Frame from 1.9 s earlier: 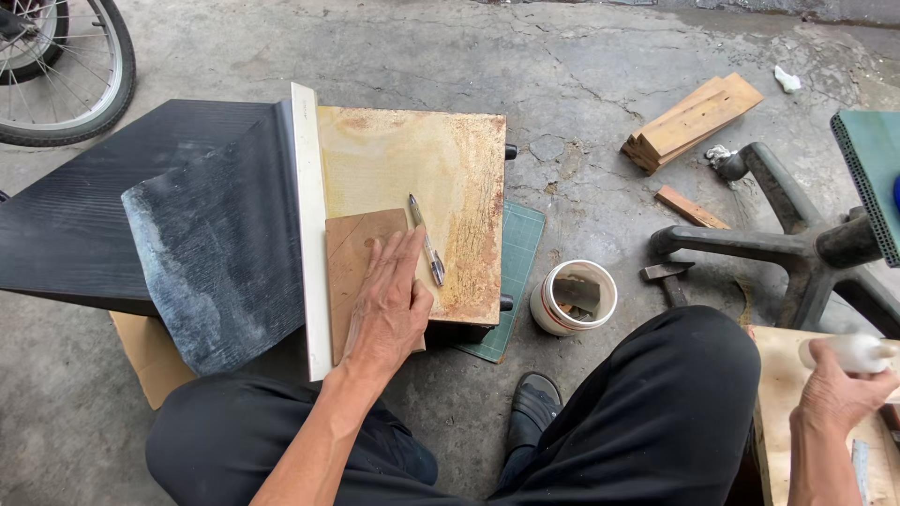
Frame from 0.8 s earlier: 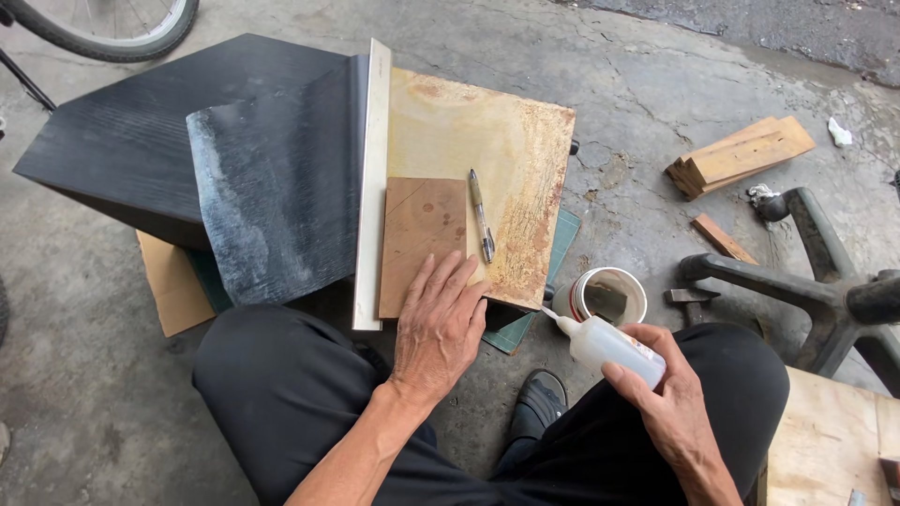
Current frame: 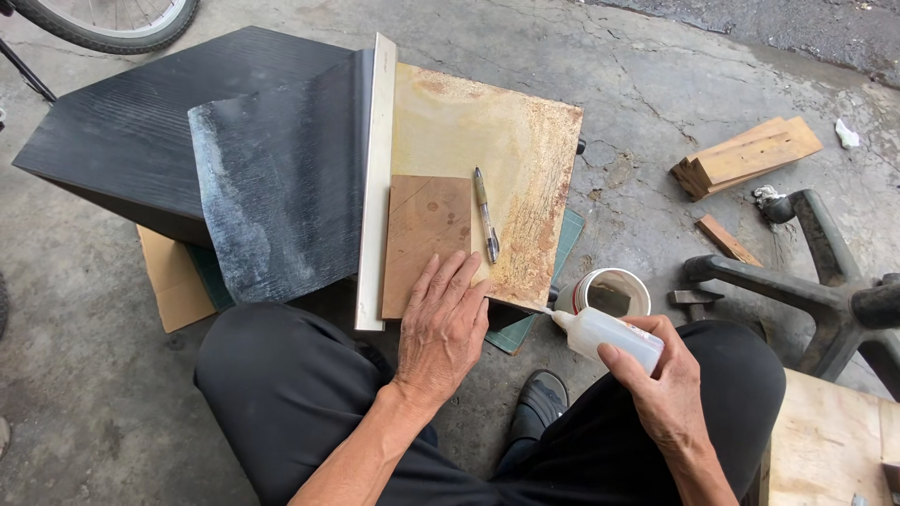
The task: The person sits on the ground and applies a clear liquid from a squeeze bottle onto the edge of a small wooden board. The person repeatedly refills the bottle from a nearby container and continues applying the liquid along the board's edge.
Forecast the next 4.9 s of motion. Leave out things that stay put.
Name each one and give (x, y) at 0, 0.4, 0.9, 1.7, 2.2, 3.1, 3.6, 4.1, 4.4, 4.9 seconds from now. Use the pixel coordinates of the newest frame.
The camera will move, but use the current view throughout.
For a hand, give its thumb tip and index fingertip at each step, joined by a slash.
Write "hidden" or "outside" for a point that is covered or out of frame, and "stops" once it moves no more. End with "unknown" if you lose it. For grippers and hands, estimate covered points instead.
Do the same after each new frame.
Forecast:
translucent plastic squeeze bottle: (612, 340) (609, 338) (620, 342) (620, 346) (628, 348) stops
right hand: (604, 349)/(617, 336) (602, 347)/(613, 332) (619, 355)/(626, 338) (616, 356)/(626, 341) (625, 360)/(634, 343) (625, 358)/(634, 343) (616, 357)/(627, 340) (616, 358)/(626, 342) (617, 360)/(628, 341) (624, 358)/(634, 341)

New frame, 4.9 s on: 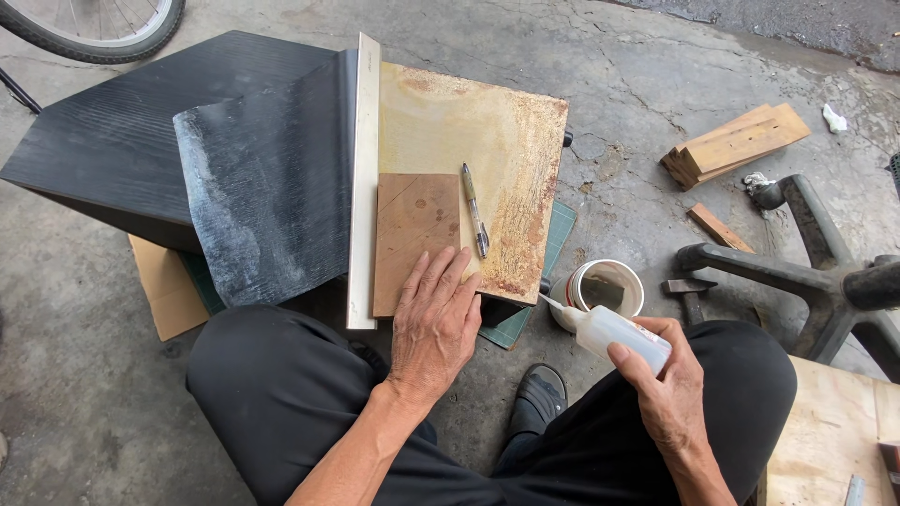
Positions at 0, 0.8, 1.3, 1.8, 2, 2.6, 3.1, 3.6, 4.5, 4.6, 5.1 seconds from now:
translucent plastic squeeze bottle: (620, 337) (622, 337) (623, 338) (570, 298) (524, 269) (472, 185) (477, 191) (477, 192) (476, 194) (477, 194) (469, 190)
left hand: (477, 295)/(480, 275) (477, 294)/(480, 274) (476, 295)/(479, 274) (539, 311)/(527, 285) (557, 279)/(535, 264) (501, 192)/(462, 172) (502, 209)/(466, 175) (501, 211)/(466, 179) (501, 211)/(466, 183) (500, 211)/(465, 183) (485, 210)/(462, 175)
right hand: (616, 349)/(626, 331) (618, 346)/(630, 329) (621, 350)/(631, 330) (573, 324)/(583, 281) (518, 299)/(535, 255) (573, 303)/(568, 303) (571, 298)/(578, 297) (551, 306)/(560, 304) (574, 306)/(576, 302) (569, 315)/(572, 315) (505, 278)/(510, 279)

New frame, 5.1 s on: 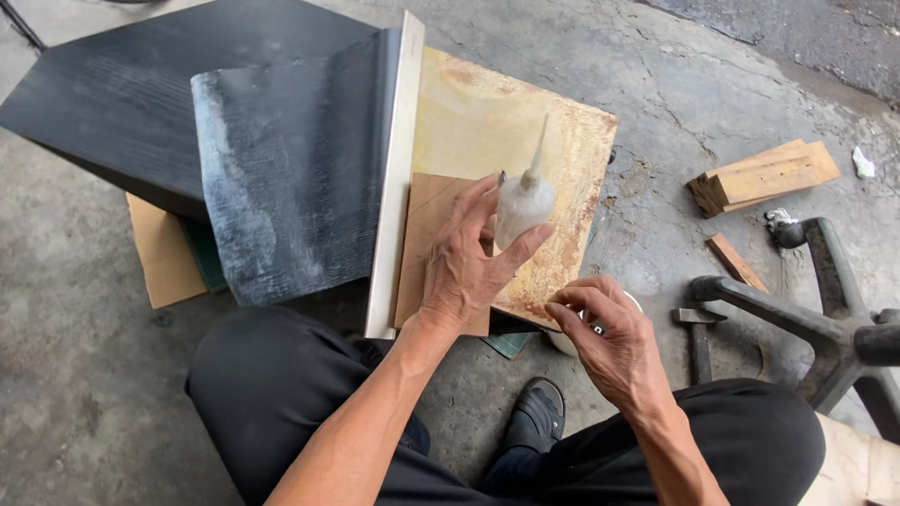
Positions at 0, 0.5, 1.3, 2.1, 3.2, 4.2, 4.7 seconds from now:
translucent plastic squeeze bottle: (523, 211) (521, 211) (521, 209) (521, 210) (520, 210) (537, 227) (617, 298)
small metal blade with a hole: (593, 326) (572, 323) (575, 322) (565, 333) (541, 333) (603, 336) (603, 336)
left hand: (541, 237)/(515, 192) (543, 233)/(510, 187) (541, 232)/(510, 186) (538, 232)/(508, 192) (539, 234)/(508, 194) (560, 246)/(525, 202) (638, 332)/(612, 283)
right hand: (547, 308)/(552, 310) (528, 306)/(529, 301) (535, 304)/(532, 299) (532, 309)/(527, 301) (543, 340)/(541, 339) (628, 327)/(633, 321) (627, 351)/(658, 277)

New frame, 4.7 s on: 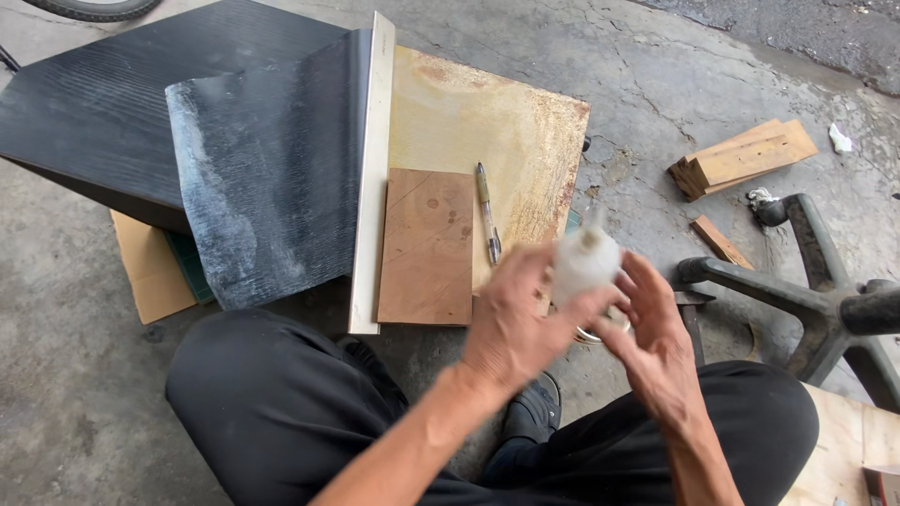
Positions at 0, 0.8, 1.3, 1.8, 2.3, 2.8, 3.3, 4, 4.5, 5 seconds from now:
translucent plastic squeeze bottle: (585, 271) (605, 357) (598, 355) stops
left hand: (604, 301)/(582, 258) (538, 355)/(529, 344) (530, 348)/(523, 335) stops
right hand: (602, 325)/(631, 253) (596, 374)/(604, 337) (587, 372)/(595, 335) stops

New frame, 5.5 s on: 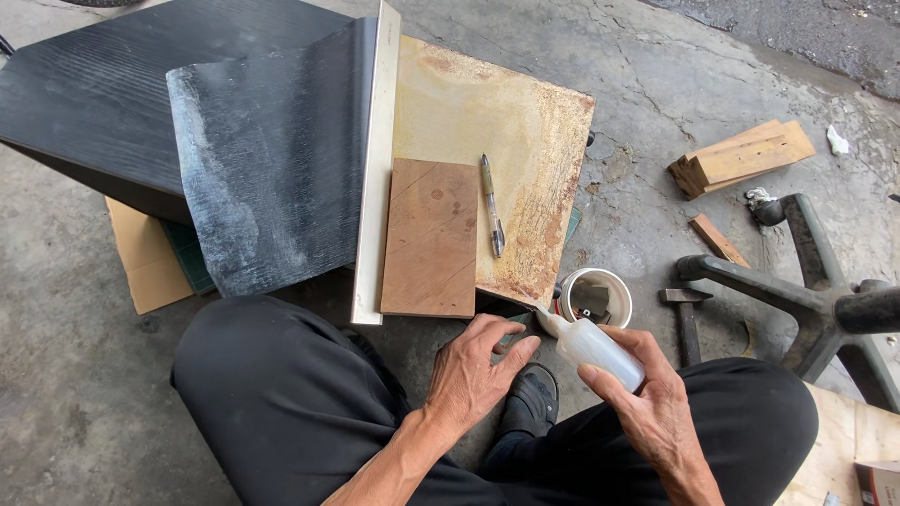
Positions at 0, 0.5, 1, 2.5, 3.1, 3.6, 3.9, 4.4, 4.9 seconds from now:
translucent plastic squeeze bottle: (598, 354) (605, 356) (603, 353) (601, 352) (610, 353) (666, 330) (662, 320) (656, 319) (653, 324)
left hand: (533, 344)/(524, 331) (534, 344)/(526, 332) (533, 345)/(526, 333) (533, 345)/(527, 334) (535, 345)/(525, 333) (537, 352)/(528, 337) (543, 365)/(534, 346) (578, 381)/(559, 353) (582, 371)/(552, 335)
right hand: (584, 371)/(594, 335) (590, 372)/(601, 338) (588, 369)/(598, 335) (585, 369)/(597, 333) (595, 371)/(609, 331) (667, 354)/(672, 299) (665, 337)/(658, 293) (653, 334)/(661, 287) (648, 338)/(649, 296)

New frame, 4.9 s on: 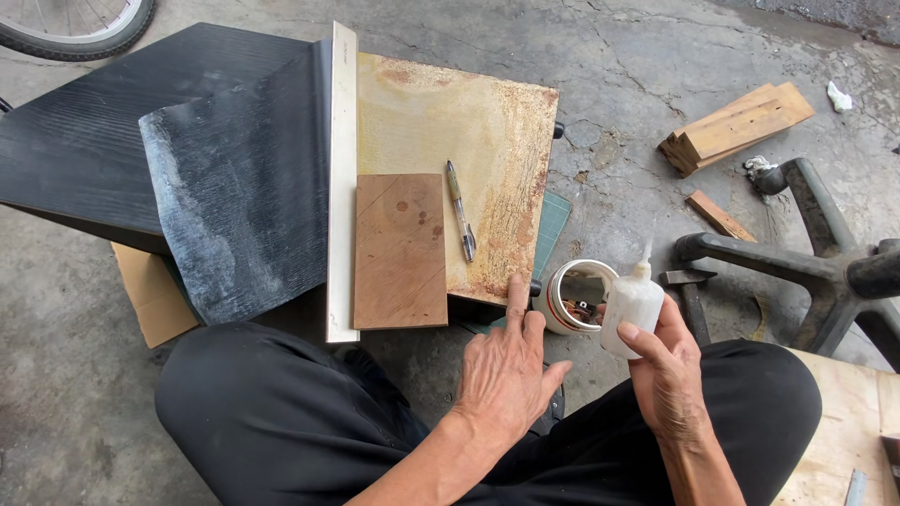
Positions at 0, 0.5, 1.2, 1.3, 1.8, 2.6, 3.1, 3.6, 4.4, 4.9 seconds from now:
translucent plastic squeeze bottle: (631, 313) (631, 314) (632, 316) (631, 316) (655, 314) (641, 312) (634, 306) stops
left hand: (566, 366)/(530, 333) (570, 371)/(532, 336) (579, 359)/(536, 315) (580, 359)/(536, 317) (497, 266)/(470, 203) (430, 221)/(430, 208) (432, 229)/(432, 206) stops
right hand: (625, 328)/(628, 284) (625, 330)/(627, 286) (625, 330)/(628, 287) (625, 331)/(627, 287) (650, 335)/(656, 296) (650, 301)/(653, 297) (637, 302)/(648, 300) stops

